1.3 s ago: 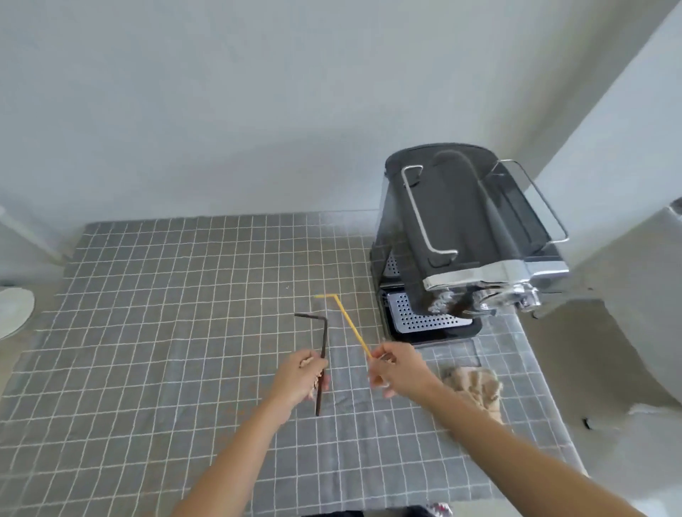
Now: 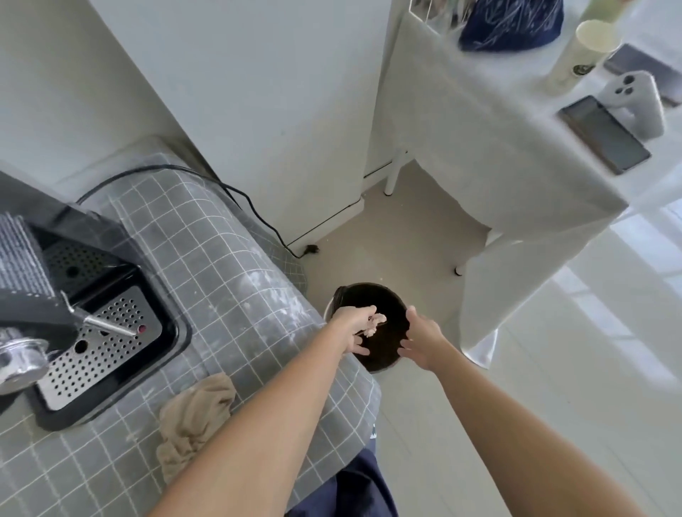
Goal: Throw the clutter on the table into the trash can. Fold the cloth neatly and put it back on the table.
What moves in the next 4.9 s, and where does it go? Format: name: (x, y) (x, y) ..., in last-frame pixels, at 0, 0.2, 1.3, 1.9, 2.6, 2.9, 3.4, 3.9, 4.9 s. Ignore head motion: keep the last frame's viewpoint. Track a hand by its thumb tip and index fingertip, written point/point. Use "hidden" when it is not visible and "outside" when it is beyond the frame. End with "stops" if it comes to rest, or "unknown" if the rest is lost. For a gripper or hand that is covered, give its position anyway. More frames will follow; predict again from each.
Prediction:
beige cloth: (194, 422) (194, 422) (156, 488) outside outside outside outside outside outside
left hand: (376, 312)/(370, 319) (363, 298)/(352, 305) (89, 513)/(77, 458) outside outside outside unknown
right hand: (405, 311)/(403, 320) (403, 305)/(400, 318) (119, 445)/(120, 457) outside outside outside outside outside outside

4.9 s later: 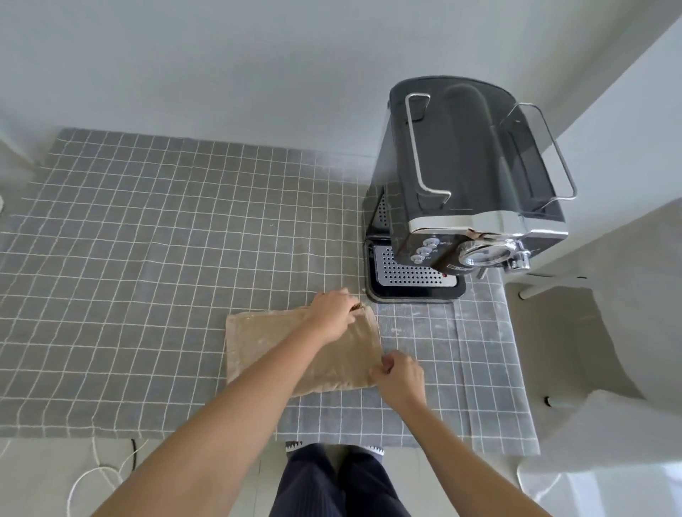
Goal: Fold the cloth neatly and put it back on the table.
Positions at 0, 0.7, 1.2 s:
beige cloth: (309, 354) (266, 366) (329, 360)
left hand: (355, 316)/(352, 310) (285, 323)/(301, 298) (357, 324)/(354, 318)
right hand: (379, 375)/(385, 375) (304, 377)/(316, 370) (363, 392)/(372, 392)

